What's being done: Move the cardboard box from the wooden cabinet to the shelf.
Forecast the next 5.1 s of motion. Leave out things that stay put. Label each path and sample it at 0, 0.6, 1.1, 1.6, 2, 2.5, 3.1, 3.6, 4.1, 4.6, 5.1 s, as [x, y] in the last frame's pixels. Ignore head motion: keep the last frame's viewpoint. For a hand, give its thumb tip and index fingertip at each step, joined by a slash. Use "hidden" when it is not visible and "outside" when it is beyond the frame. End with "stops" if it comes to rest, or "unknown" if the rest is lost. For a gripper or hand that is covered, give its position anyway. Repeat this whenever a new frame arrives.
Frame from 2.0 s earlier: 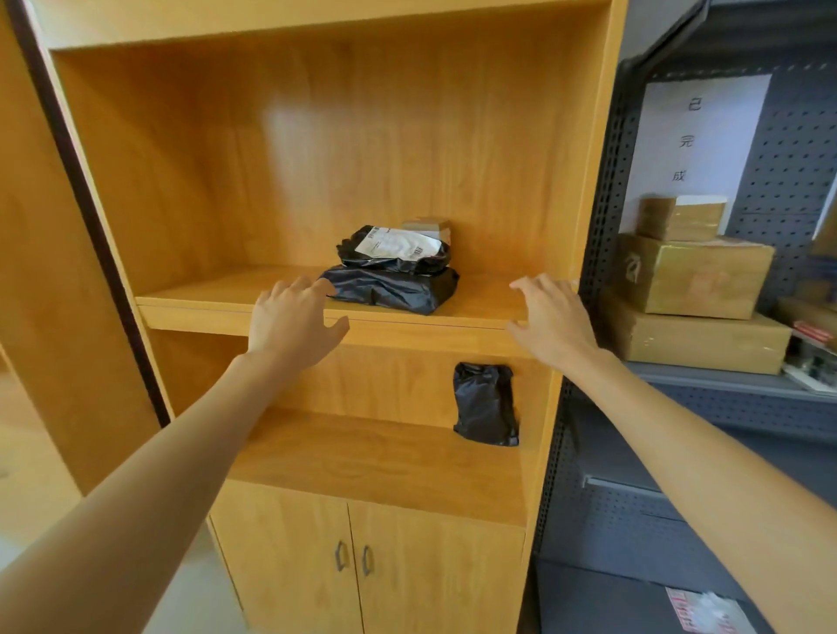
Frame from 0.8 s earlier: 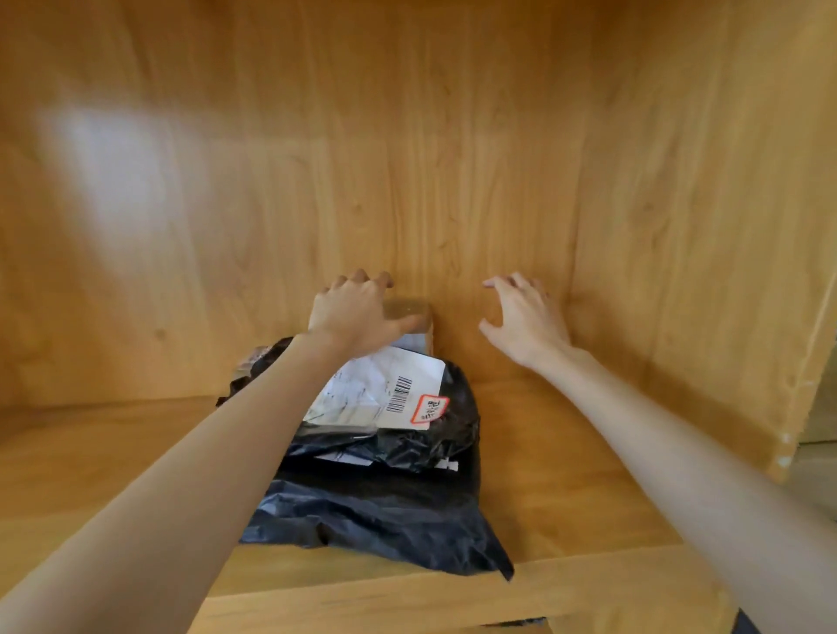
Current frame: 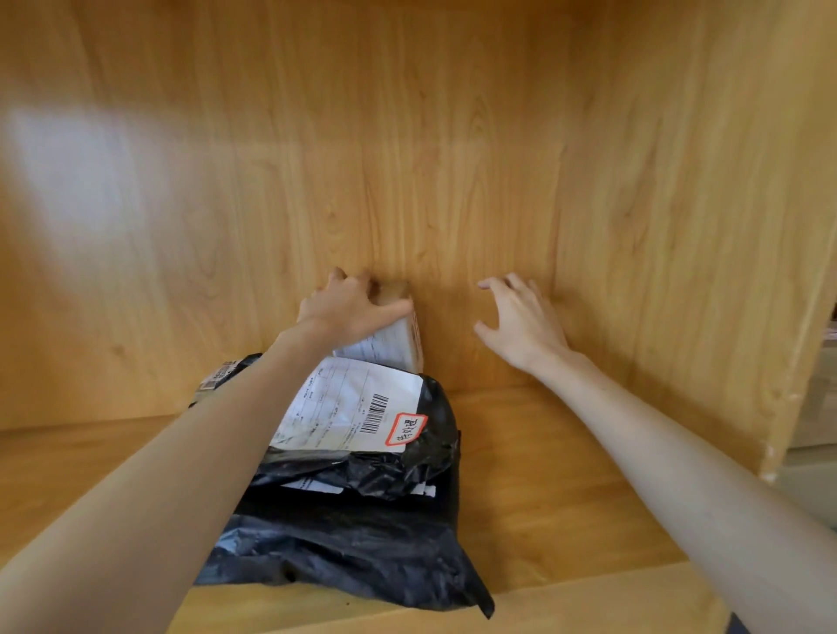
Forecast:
small cardboard box with barcode label: [382, 333] [364, 273] [351, 317] [389, 361] [439, 584] [557, 428] [753, 507] outside outside outside outside
left hand: [412, 304]/[376, 285] [349, 245]/[303, 206] [279, 279]/[170, 187] [409, 437]/[302, 320] outside/[410, 429] [493, 520]/[447, 279] [610, 621]/[597, 397] outside outside outside outside
right hand: [474, 315]/[479, 276] [446, 377]/[468, 263] [397, 434]/[459, 282] [344, 618]/[501, 362] [571, 534]/[500, 308] [622, 475]/[627, 282] outside outside outside outside outside

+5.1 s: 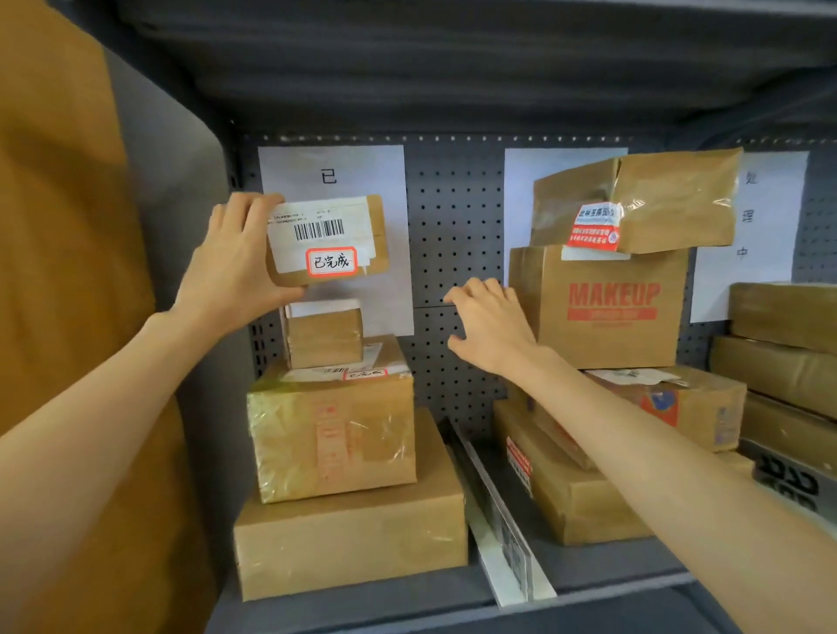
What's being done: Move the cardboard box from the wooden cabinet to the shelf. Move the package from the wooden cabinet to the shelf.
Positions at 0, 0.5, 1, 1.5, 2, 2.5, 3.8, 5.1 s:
small cardboard box with barcode label: [327, 239] [322, 254] [324, 264] [318, 264] [318, 264] [318, 264] [318, 264] hidden
left hand: [312, 282]/[277, 198] [303, 290]/[285, 216] [288, 301]/[296, 225] [261, 306]/[278, 222] [234, 372]/[220, 316] outside outside outside
right hand: [447, 331]/[446, 293] [427, 311]/[427, 280] [423, 313]/[423, 282] [417, 314]/[419, 282] [414, 370]/[416, 318] [356, 605]/[351, 483] outside outside

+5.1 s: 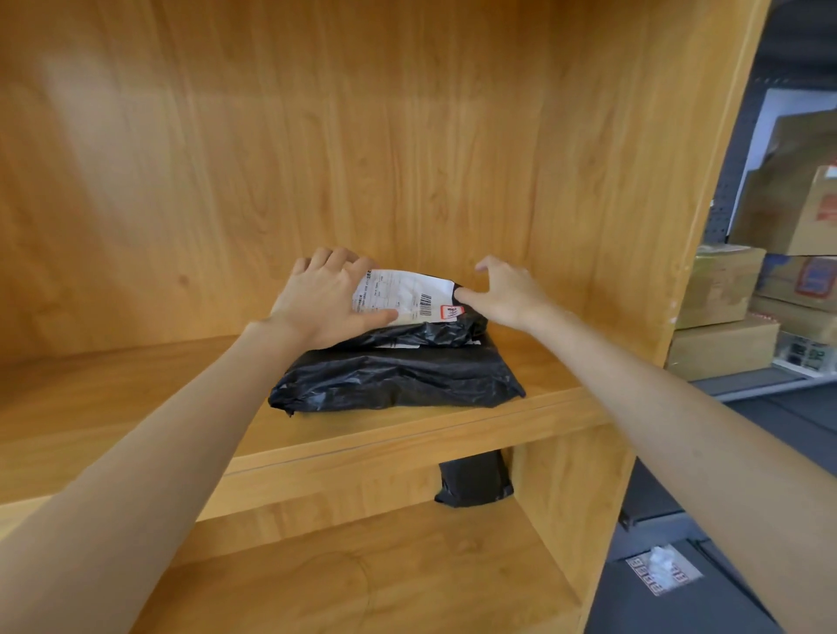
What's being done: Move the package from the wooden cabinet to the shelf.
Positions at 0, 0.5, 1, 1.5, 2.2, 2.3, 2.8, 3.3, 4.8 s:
black package with red-bordered sticker: [399, 309] [399, 309] [385, 295] [359, 253] [344, 248] [330, 234] [340, 242] [351, 159] [459, 216]
left hand: [399, 315]/[372, 268] [399, 316]/[373, 269] [366, 296]/[341, 246] [355, 271]/[294, 199] [329, 269]/[316, 251] [318, 257]/[299, 235] [317, 214]/[329, 172] [310, 174]/[238, 179] [434, 220]/[421, 199]
right hand: [456, 290]/[475, 265] [444, 311]/[463, 295] [467, 271]/[446, 252] [431, 195]/[410, 165] [415, 169]/[401, 127] [402, 147]/[401, 107] [364, 250]/[369, 229] [360, 210]/[378, 189] [549, 208]/[558, 217]

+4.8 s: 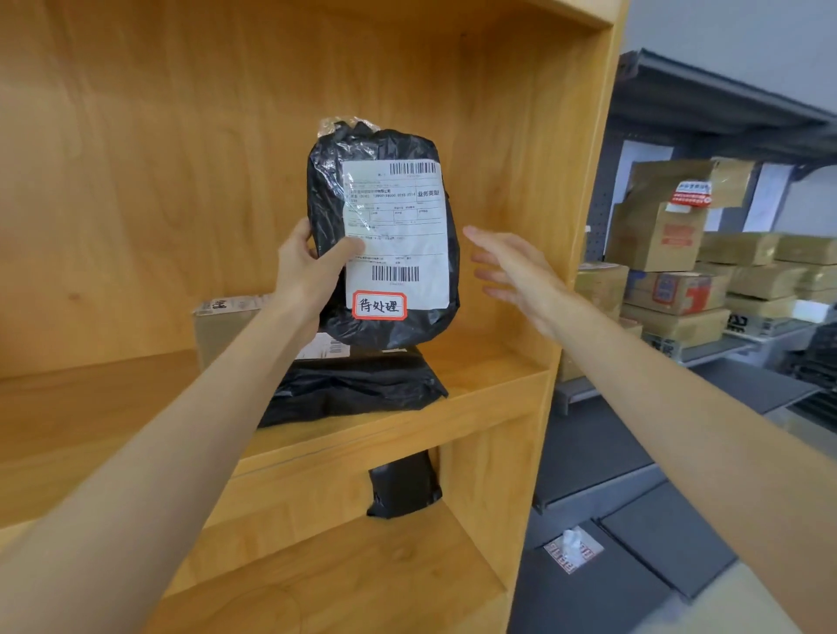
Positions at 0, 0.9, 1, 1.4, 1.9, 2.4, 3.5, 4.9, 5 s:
black package with red-bordered sticker: [383, 235] outside outside outside outside outside outside [834, 221] [835, 223]
left hand: [360, 239]/[348, 219] [818, 276]/[790, 249] [829, 274]/[801, 250] [823, 265]/[812, 251] [801, 251]/[790, 238] outside/[827, 243] [836, 225]/[828, 217] [804, 217]/[801, 218] [803, 220]/[807, 221]
right hand: [460, 231]/[468, 238] outside outside outside outside outside outside [834, 217]/[830, 206] [830, 217]/[824, 205]

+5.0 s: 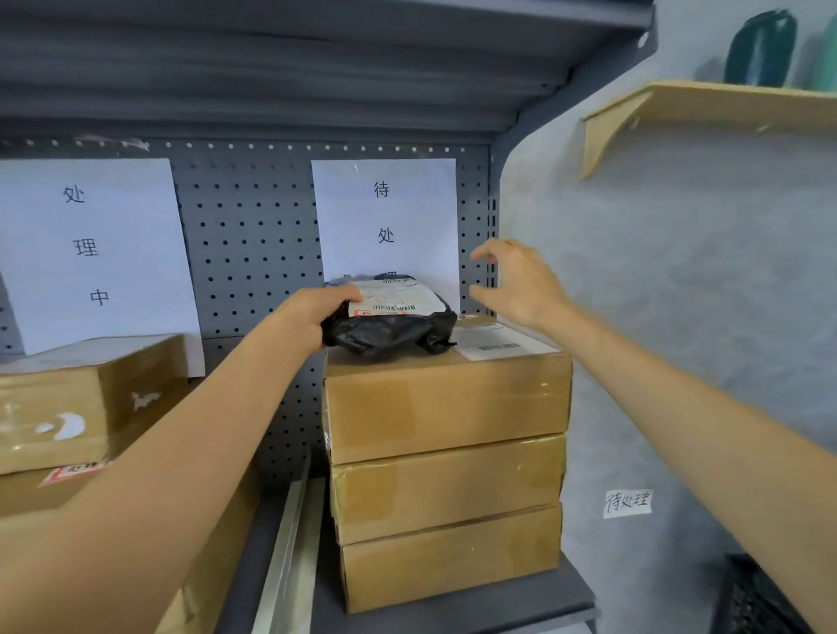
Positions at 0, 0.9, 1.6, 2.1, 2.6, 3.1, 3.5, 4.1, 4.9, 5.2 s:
black package with red-bordered sticker: [387, 315] [405, 321] stops
left hand: [366, 302]/[357, 305] [349, 279]/[331, 254] outside unknown
right hand: [473, 286]/[472, 253] [454, 285]/[456, 246] outside unknown

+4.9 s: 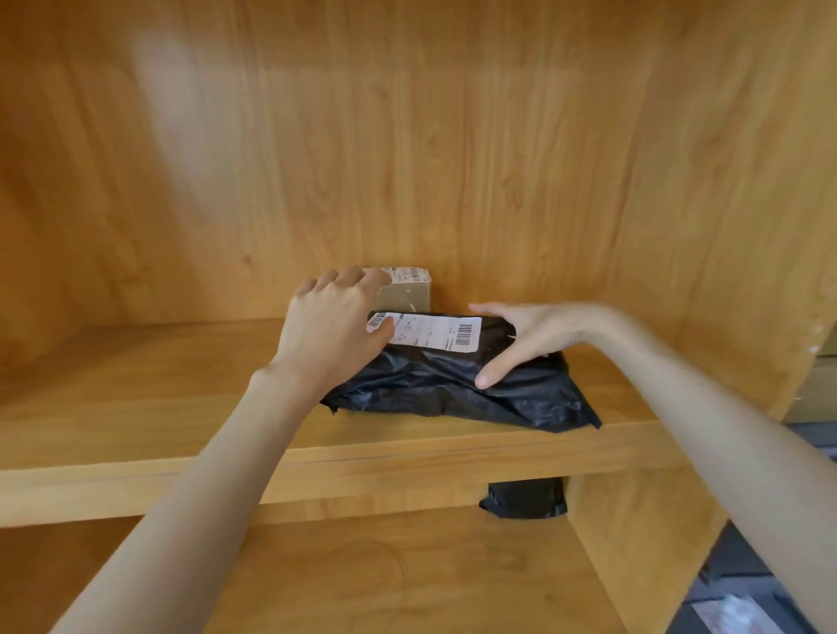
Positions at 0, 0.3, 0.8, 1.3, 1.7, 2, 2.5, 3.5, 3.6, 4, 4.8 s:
larger black package with white handwritten label: [451, 370] [453, 339] [446, 219] [516, 236] [772, 249] outside hidden outside outside outside outside
left hand: [388, 311]/[381, 273] [383, 269]/[369, 236] [475, 221]/[399, 205] [524, 232]/[476, 203] [786, 247]/[690, 199] outside unknown
right hand: [473, 386]/[463, 311] [459, 361]/[482, 265] [425, 273]/[541, 134] [658, 222]/[676, 204] outside outside unknown

